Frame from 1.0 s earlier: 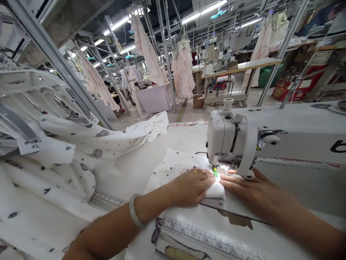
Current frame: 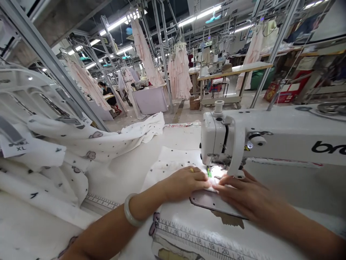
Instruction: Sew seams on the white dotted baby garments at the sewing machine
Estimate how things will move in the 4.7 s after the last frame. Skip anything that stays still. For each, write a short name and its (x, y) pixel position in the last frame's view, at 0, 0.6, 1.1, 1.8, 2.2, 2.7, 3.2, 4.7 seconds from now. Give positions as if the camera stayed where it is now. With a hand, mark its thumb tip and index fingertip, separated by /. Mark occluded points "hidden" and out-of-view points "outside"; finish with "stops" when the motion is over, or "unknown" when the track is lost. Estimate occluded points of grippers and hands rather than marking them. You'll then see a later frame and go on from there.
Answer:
small white dotted garment piece with ruffle: (170, 168) (170, 166) (168, 166) (151, 189) (149, 213) (173, 225) (183, 226) (179, 207)
left hand: (204, 185)/(212, 188) (201, 183)/(211, 185) (198, 177)/(208, 178) (179, 155)/(186, 153) (176, 195)/(180, 178) (184, 205)/(173, 198) (200, 190)/(199, 178) (202, 189)/(211, 183)
right hand: (224, 194)/(208, 186) (221, 194)/(209, 187) (221, 195)/(210, 181) (222, 188)/(213, 179) (222, 189)/(213, 180) (221, 192)/(210, 183) (218, 198)/(208, 179) (220, 191)/(209, 180)

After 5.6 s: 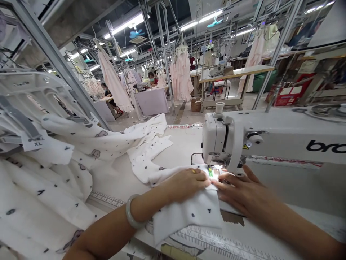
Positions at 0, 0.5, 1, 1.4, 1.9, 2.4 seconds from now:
small white dotted garment piece with ruffle: (181, 202) (181, 194) (181, 194) (181, 191) (184, 188) (174, 191)
left hand: (200, 184)/(209, 185) (198, 177)/(207, 175) (198, 179)/(208, 176) (197, 178)/(207, 173) (196, 176)/(207, 172) (141, 210)/(137, 212)
right hand: (221, 193)/(208, 182) (222, 190)/(216, 184) (222, 191)/(216, 186) (223, 190)/(215, 184) (224, 186)/(218, 184) (218, 241)/(196, 211)

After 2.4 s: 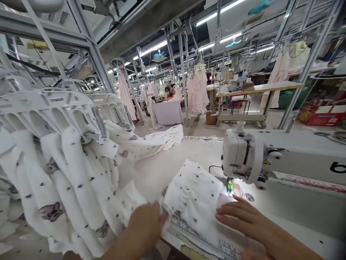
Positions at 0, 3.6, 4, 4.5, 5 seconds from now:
large white dotted garment panel with bear print: hidden (169, 207) (166, 214) (174, 204) (187, 214)
left hand: (161, 211)/(156, 212) (189, 169)/(179, 173) (200, 195)/(204, 169) (194, 159)/(193, 162) (227, 186)/(211, 181)
right hand: (240, 254)/(216, 219) (203, 223)/(201, 199) unknown

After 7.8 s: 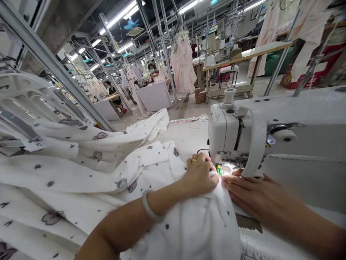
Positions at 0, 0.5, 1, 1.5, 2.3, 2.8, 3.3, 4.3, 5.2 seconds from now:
large white dotted garment panel with bear print: (170, 195) (172, 195) (171, 203) (169, 202) (163, 199) (163, 193) (160, 192) stops
left hand: (214, 175)/(214, 177) (212, 169)/(210, 172) (206, 169)/(209, 168) (210, 201)/(206, 208) (222, 219)/(229, 212) (223, 196)/(225, 183) (204, 177)/(210, 181) (220, 188)/(221, 191) (223, 206)/(229, 202)
right hand: (235, 188)/(227, 191) (231, 186)/(223, 184) (240, 218)/(238, 213) unknown

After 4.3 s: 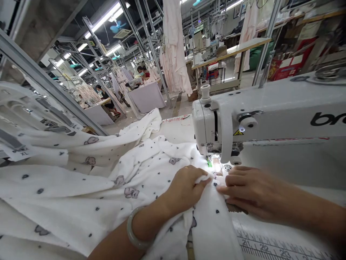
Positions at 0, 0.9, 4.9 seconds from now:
large white dotted garment panel with bear print: (154, 188) (155, 187) (140, 219)
left hand: (209, 178)/(210, 182) (213, 194)/(218, 191) outside
right hand: (227, 197)/(221, 197) (227, 191)/(222, 192) outside

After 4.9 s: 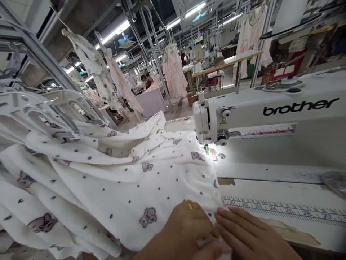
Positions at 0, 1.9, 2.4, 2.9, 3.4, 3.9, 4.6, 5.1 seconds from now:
large white dotted garment panel with bear print: (157, 184) (165, 167) (165, 169) (166, 168) (163, 167) (164, 165) (161, 164) (160, 164)
left hand: (232, 242)/(223, 237) (204, 167)/(212, 160) (201, 159)/(204, 159) (210, 161)/(212, 160) (203, 165)/(209, 161) (201, 163)/(210, 162) (199, 161)/(208, 159) (214, 171)/(210, 164)
right hand: (233, 244)/(214, 227) (217, 199)/(225, 213) (219, 196)/(224, 208) (218, 194)/(226, 207) (216, 188)/(218, 200) (214, 176)/(214, 185) (214, 166)/(210, 172) (217, 162)/(210, 163)

